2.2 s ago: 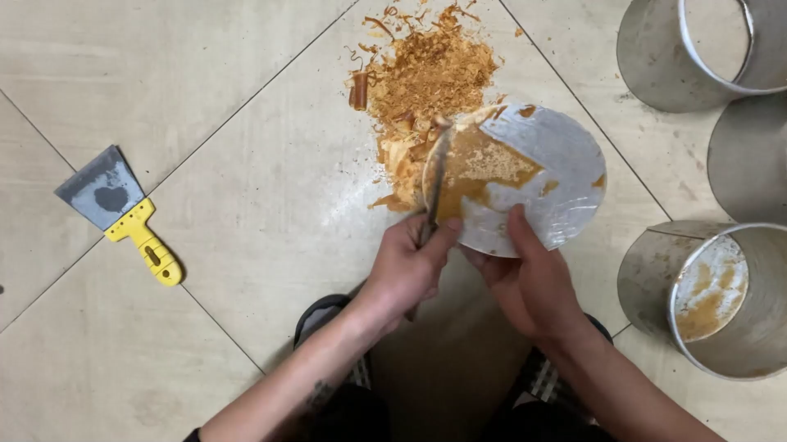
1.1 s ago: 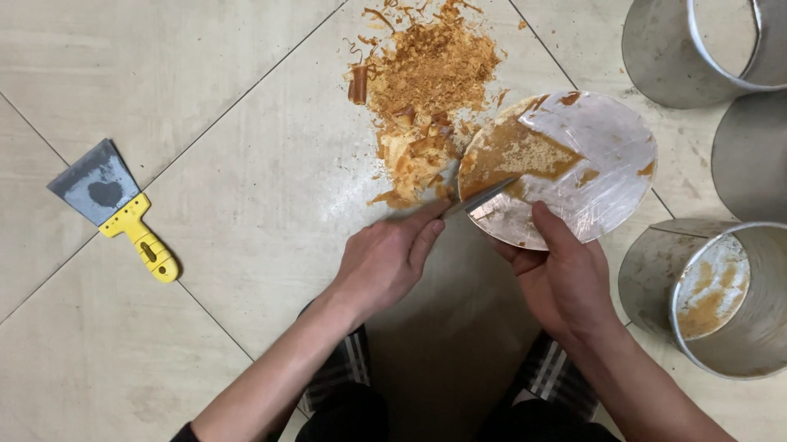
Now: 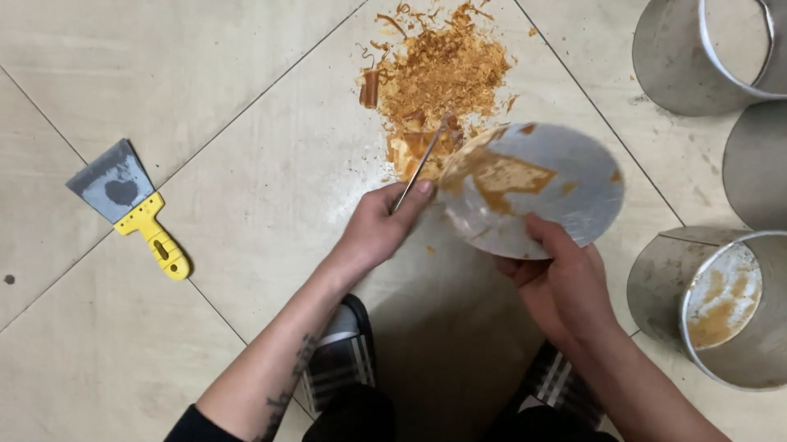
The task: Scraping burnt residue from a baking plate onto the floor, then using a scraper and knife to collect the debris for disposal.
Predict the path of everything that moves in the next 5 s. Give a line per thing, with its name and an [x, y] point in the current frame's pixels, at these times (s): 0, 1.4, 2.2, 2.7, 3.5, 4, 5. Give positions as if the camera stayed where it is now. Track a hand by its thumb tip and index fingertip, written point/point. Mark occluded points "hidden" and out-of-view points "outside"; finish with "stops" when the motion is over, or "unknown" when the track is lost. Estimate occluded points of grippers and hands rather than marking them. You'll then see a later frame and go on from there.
round metal baking plate: [531, 190] [580, 175] [559, 183] [550, 181] [554, 172] [538, 168] [603, 168]
thin metal knife: [416, 174] [487, 206] [453, 180] [425, 157] [428, 173] [439, 162] [502, 209]
left hand: [425, 185]/[422, 214] [451, 223]/[461, 215] [429, 193]/[440, 189] [442, 176]/[441, 210] [449, 193]/[450, 208] [455, 199]/[449, 220] [465, 230]/[471, 218]
right hand: [535, 213]/[535, 190] [559, 209]/[560, 174] [536, 217]/[544, 180] [555, 202]/[546, 180] [558, 189]/[559, 170] [537, 198]/[521, 172] [556, 202]/[556, 186]

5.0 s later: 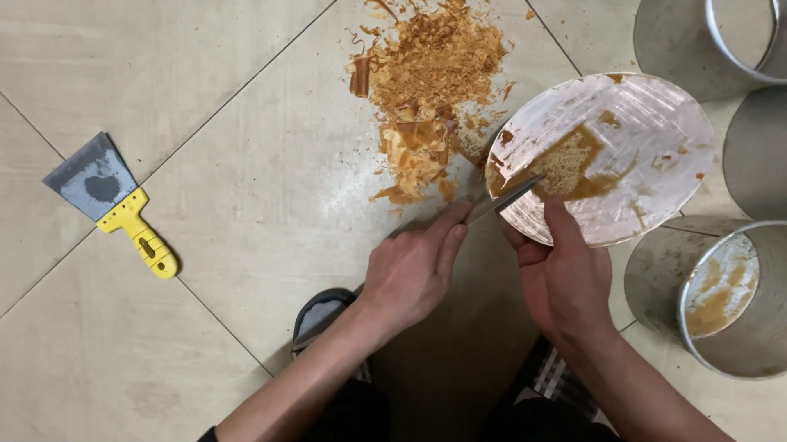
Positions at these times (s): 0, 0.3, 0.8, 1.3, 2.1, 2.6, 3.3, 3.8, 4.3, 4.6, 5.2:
round metal baking plate: [600, 160] [592, 162] [575, 172] [570, 168] [577, 169] [575, 169] [570, 170] [515, 188] [583, 167] [574, 167] [560, 177]
thin metal knife: [496, 203] [490, 185] [490, 202] [472, 180] [452, 187] [455, 194] [461, 196] [425, 176] [536, 223] [519, 213] [494, 212]
left hand: [457, 226]/[464, 212] [449, 211]/[453, 200] [455, 211]/[464, 204] [434, 200]/[446, 182] [416, 209]/[421, 190] [417, 216]/[428, 202] [420, 216]/[430, 196] [434, 206]/[429, 222] [475, 265]/[509, 231] [464, 254]/[492, 220] [448, 245]/[479, 204]
right hand: [551, 196]/[551, 178] [545, 196]/[546, 179] [554, 192]/[553, 170] [557, 210]/[552, 185] [570, 209]/[576, 183] [571, 210]/[573, 177] [571, 208]/[568, 185] [563, 189]/[518, 182] [619, 196]/[571, 161] [614, 205]/[567, 171] [605, 190]/[561, 163]

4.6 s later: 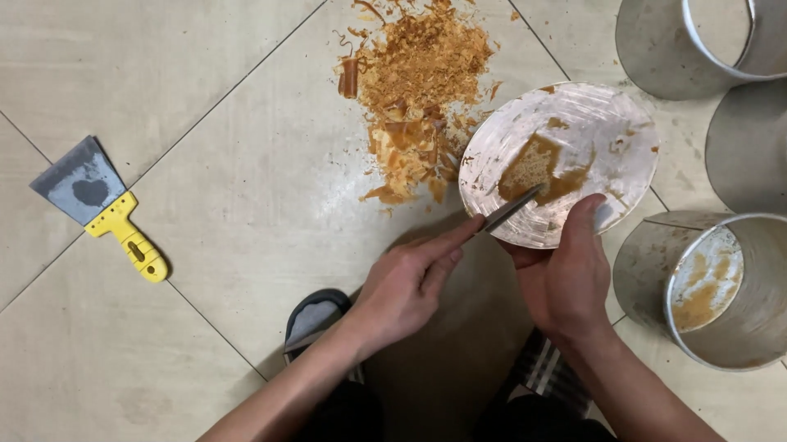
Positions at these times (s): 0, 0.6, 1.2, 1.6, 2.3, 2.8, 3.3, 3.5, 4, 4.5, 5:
round metal baking plate: [558, 165] [546, 175] [542, 171] [534, 176] [525, 181] [494, 199] [525, 182] [523, 184] [515, 193] stops
thin metal knife: [505, 211] [481, 210] [480, 211] [462, 202] [463, 208] [390, 174] [485, 225] [492, 228] [444, 189] [485, 224] [483, 231]
left hand: [452, 253]/[479, 219] [436, 244]/[466, 203] [431, 245]/[465, 212] [408, 239]/[439, 209] [411, 236]/[443, 206] [408, 187]/[402, 219] [438, 252]/[467, 220] [436, 260]/[469, 232] [411, 223]/[432, 195] [434, 254]/[462, 227] [440, 263]/[469, 237]
right hand: [597, 201]/[553, 169] [589, 187]/[547, 161] [605, 183]/[551, 161] [608, 179]/[548, 165] [606, 177]/[538, 165] [569, 183]/[516, 185] [575, 185]/[521, 174] [574, 191]/[527, 178] [559, 203]/[524, 187] [568, 197]/[527, 182] [561, 198]/[526, 186]

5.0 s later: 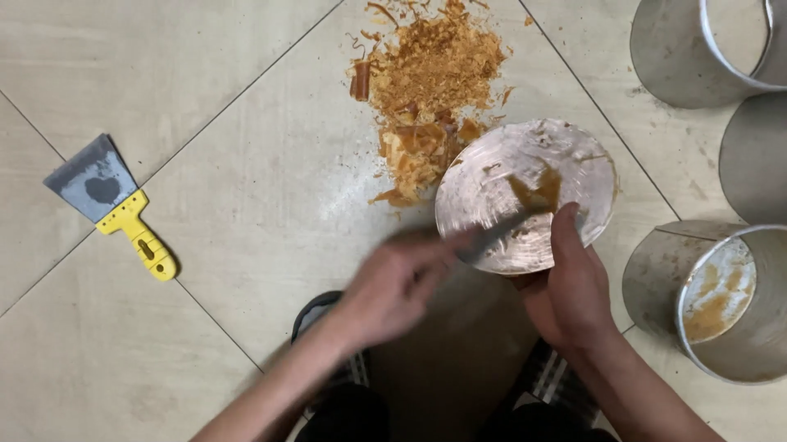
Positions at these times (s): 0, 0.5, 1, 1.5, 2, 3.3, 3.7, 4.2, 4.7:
round metal baking plate: [525, 196] [519, 197] [523, 197] [486, 220] [506, 206] [545, 188] [538, 195] stops
thin metal knife: [492, 235] [456, 212] [433, 197] [395, 167] [387, 167] [505, 234] [460, 200] [475, 217] [489, 221]
left hand: [448, 265]/[478, 240] [428, 229]/[454, 205] [412, 232]/[429, 214] [414, 197]/[405, 221] [410, 185]/[408, 217] [433, 273]/[472, 249] [415, 238]/[454, 205] [431, 245]/[476, 219] [437, 250]/[483, 222]
right hand: [572, 203]/[536, 190] [566, 207]/[533, 191] [580, 203]/[537, 185] [570, 196]/[515, 188] [534, 236]/[527, 202] [595, 192]/[547, 177] [589, 195]/[538, 180] [594, 197]/[541, 183] [586, 200]/[537, 182]

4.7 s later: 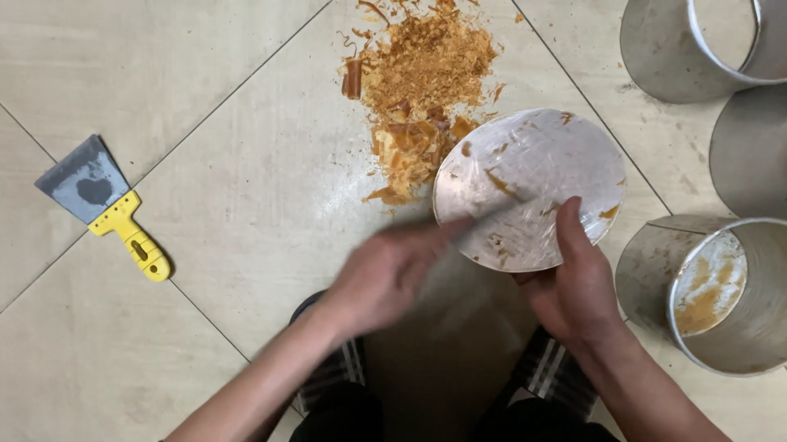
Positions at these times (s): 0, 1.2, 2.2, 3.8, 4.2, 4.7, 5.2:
round metal baking plate: [530, 190] [513, 200] outside outside [598, 152] [543, 199] [547, 208]
thin metal knife: [482, 221] [458, 213] [412, 201] [424, 210] [410, 147] [454, 153] [452, 171]
deep loose-bottom metal cake tin: [705, 42] [705, 42] [705, 42] [732, 15] [583, 178] [524, 213] [530, 218]
left hand: [431, 251]/[476, 223] [422, 222]/[448, 194] [383, 236]/[395, 202] [400, 239]/[402, 209] [431, 183]/[423, 152] [455, 203]/[458, 194] [465, 212]/[467, 196]
right hand: [578, 199]/[530, 182] [559, 203]/[524, 192] outside [646, 48]/[674, 47] [532, 236]/[527, 206] [666, 240]/[669, 216] [660, 234]/[657, 213]

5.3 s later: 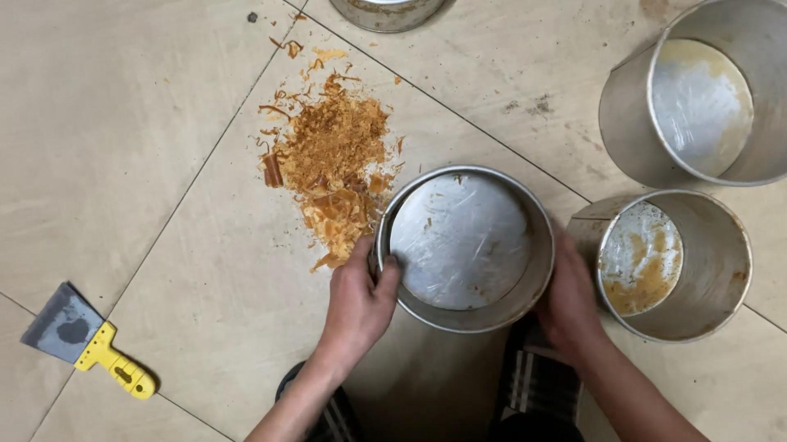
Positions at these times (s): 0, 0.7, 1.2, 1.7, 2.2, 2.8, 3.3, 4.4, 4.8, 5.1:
round metal baking plate: [459, 242] [463, 248] [462, 250] [461, 248] [468, 232] [486, 104] hidden outside outside outside
thin metal knife: [375, 239] [397, 239] [399, 241] [401, 231] [346, 237] [318, 232] [289, 231] outside [15, 205] [274, 225]
deep loose-bottom metal cake tin: [465, 248] [471, 263] [472, 263] [475, 265] [482, 237] [538, 92] [459, 110] outside outside outside
deep metal cake tin with patchy orange residue: [663, 264] [663, 264] [663, 264] [663, 264] [663, 264] [663, 264] [663, 264] [663, 264] [625, 236] [405, 184]
left hand: [394, 263]/[394, 250] [411, 273]/[405, 243] [412, 272]/[407, 247] [417, 269]/[410, 242] [364, 264]/[361, 238] [337, 257]/[342, 233] [319, 256]/[306, 222] outside [67, 228]/[65, 204] [304, 229]/[272, 176]
right hand: [565, 229]/[563, 208] [446, 300]/[421, 259] [452, 299]/[419, 249] [431, 276]/[418, 252] [527, 177]/[527, 169] [538, 160]/[519, 164] [530, 159]/[520, 133] unknown

